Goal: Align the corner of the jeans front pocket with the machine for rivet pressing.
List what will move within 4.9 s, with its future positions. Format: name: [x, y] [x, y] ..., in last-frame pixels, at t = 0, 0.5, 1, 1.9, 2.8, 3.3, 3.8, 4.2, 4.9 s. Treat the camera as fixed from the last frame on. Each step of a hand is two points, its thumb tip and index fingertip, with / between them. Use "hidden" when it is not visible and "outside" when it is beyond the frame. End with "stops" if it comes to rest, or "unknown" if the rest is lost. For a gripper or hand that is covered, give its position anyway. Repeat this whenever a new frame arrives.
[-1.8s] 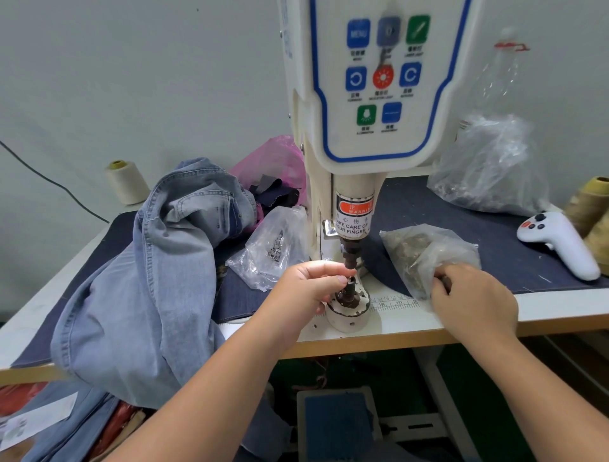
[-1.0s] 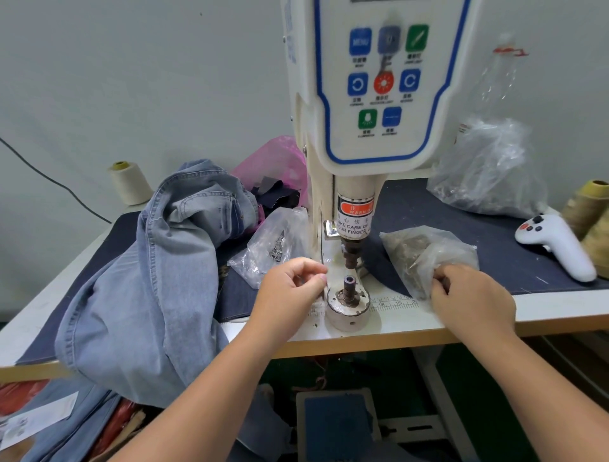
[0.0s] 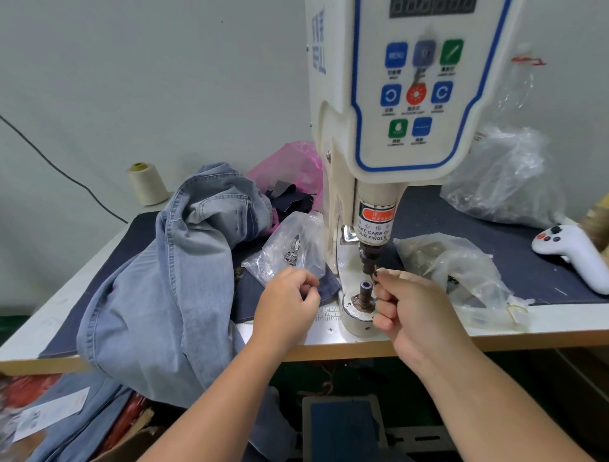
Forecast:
light blue jeans: [179, 288] [179, 288] [179, 288] [199, 293] [180, 250] [319, 327] hidden hidden hidden
left hand: [309, 288]/[319, 288] [310, 288]/[319, 288] [310, 288]/[320, 289] [222, 197]/[197, 175] [136, 187]/[126, 184] [306, 277]/[326, 311] unknown
right hand: [372, 276]/[368, 277] [368, 279]/[368, 283] [376, 286]/[363, 270] [381, 320]/[359, 307] [307, 332]/[276, 327] [302, 308]/[267, 274] unknown

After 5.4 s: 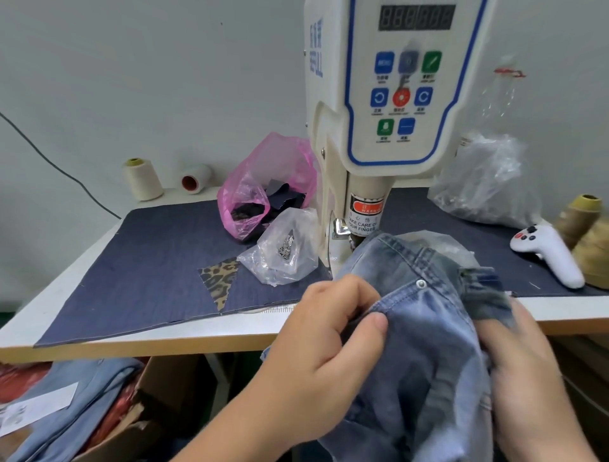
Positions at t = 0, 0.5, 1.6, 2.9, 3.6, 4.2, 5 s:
light blue jeans: [423, 357] [406, 410] [388, 400] [370, 358] [352, 343] [354, 346] [352, 348]
left hand: [390, 316]/[382, 327] [427, 337]/[422, 330] [381, 350]/[409, 312] [358, 312]/[358, 323] [340, 273]/[339, 283] [338, 276]/[339, 285] [340, 275]/[332, 283]
right hand: [454, 319]/[451, 300] [440, 356]/[422, 353] [406, 390]/[357, 317] [387, 305]/[399, 299] [368, 271]/[367, 260] stops

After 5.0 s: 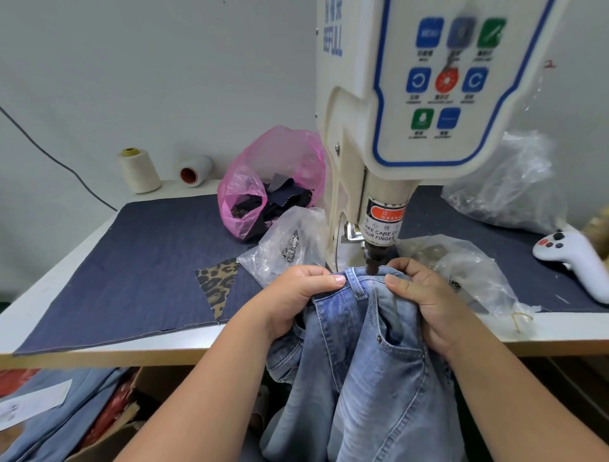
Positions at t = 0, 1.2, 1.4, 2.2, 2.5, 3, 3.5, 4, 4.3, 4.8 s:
left hand: [350, 284]/[342, 294] [349, 283]/[338, 293] [350, 283]/[338, 294] [349, 284]/[337, 293] [350, 284]/[338, 294] [347, 284]/[336, 294] [348, 284]/[338, 294] [346, 285]/[338, 294] [341, 286]/[334, 292] [338, 287]/[331, 292]

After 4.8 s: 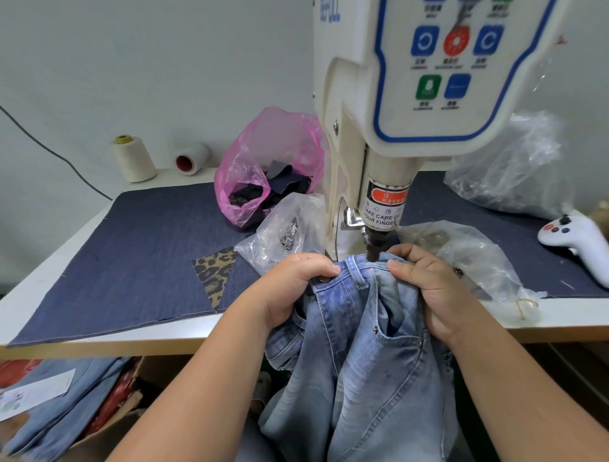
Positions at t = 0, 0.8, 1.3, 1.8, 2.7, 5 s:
light blue jeans: [358, 358] [359, 358] [358, 359] [359, 359] [368, 375] [358, 408]
brass rivet cap: hidden hidden hidden [369, 271] [384, 300] [339, 220]
left hand: [338, 275]/[330, 280] [340, 275]/[329, 281] [341, 275]/[331, 281] [341, 275]/[327, 281] [355, 289]/[326, 295] [237, 311]/[202, 332]
right hand: [387, 268]/[384, 254] [387, 269]/[384, 255] [388, 269]/[384, 255] [387, 269]/[383, 255] [403, 292]/[408, 270] [481, 327]/[502, 278]

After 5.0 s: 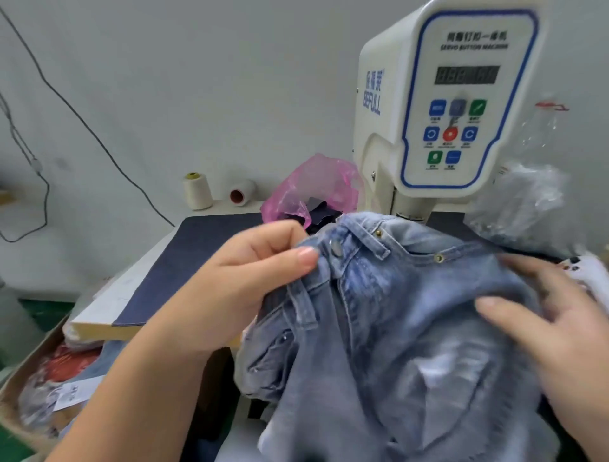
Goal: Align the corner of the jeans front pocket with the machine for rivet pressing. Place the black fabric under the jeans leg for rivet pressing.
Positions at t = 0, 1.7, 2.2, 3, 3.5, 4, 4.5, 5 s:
light blue jeans: [390, 338] [259, 293] [261, 297] [249, 275] stops
left hand: [327, 271]/[307, 282] [229, 227]/[228, 216] [286, 244]/[263, 220] [326, 259]/[325, 263] [321, 259]/[319, 270] [322, 250]/[318, 257] [324, 250]/[317, 259] [325, 251]/[323, 252]
right hand: [471, 307]/[484, 275] [270, 296]/[277, 245] [301, 363]/[294, 345] [405, 368]/[400, 362] [430, 326]/[423, 319] [440, 305]/[436, 305] stops

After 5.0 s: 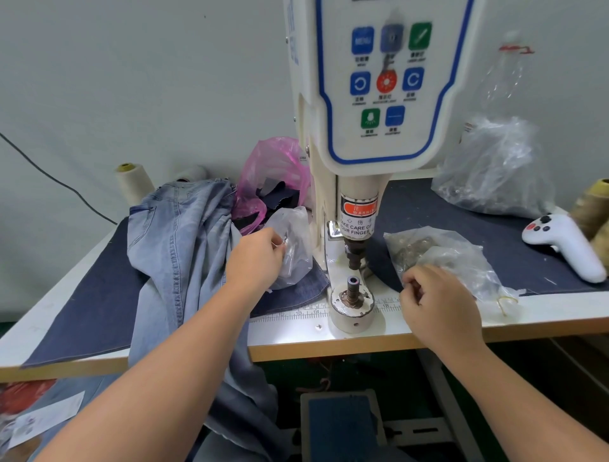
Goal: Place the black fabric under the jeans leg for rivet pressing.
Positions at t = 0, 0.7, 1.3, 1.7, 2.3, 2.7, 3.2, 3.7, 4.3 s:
left hand: [280, 240]/[278, 242] [322, 250]/[323, 253] [347, 274]/[350, 249] [350, 272]/[352, 247] [291, 261]/[295, 254] [286, 263]/[284, 258] [287, 265]/[286, 268] stops
right hand: [411, 291]/[407, 290] [413, 290]/[409, 292] [412, 290]/[408, 291] [413, 289]/[408, 291] [439, 273]/[441, 270] [446, 280]/[434, 288] [438, 280]/[439, 291] [441, 276]/[437, 283] [444, 280]/[433, 279]

